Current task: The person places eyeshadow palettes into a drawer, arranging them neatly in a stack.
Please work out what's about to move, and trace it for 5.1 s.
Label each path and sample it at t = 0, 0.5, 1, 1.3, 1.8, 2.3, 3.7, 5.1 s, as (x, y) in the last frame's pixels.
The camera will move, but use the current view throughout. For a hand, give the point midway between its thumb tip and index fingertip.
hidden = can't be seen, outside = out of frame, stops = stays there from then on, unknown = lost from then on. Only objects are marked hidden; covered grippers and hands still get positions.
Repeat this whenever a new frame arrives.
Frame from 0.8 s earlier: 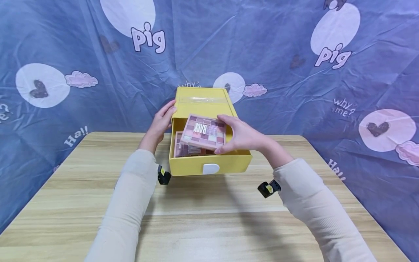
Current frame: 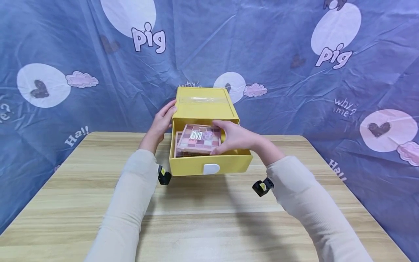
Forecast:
right hand: (215, 138) (211, 142) (212, 141) (211, 136) (211, 129) (215, 135) (224, 178) (211, 173)

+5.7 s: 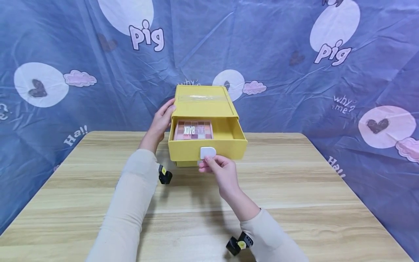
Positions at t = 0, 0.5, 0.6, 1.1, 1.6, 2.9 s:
yellow drawer with white pull tab: (208, 141) (207, 135) (207, 133) (206, 129) (205, 126) (205, 125)
right hand: (210, 161) (209, 152) (209, 150) (208, 141) (207, 135) (201, 136)

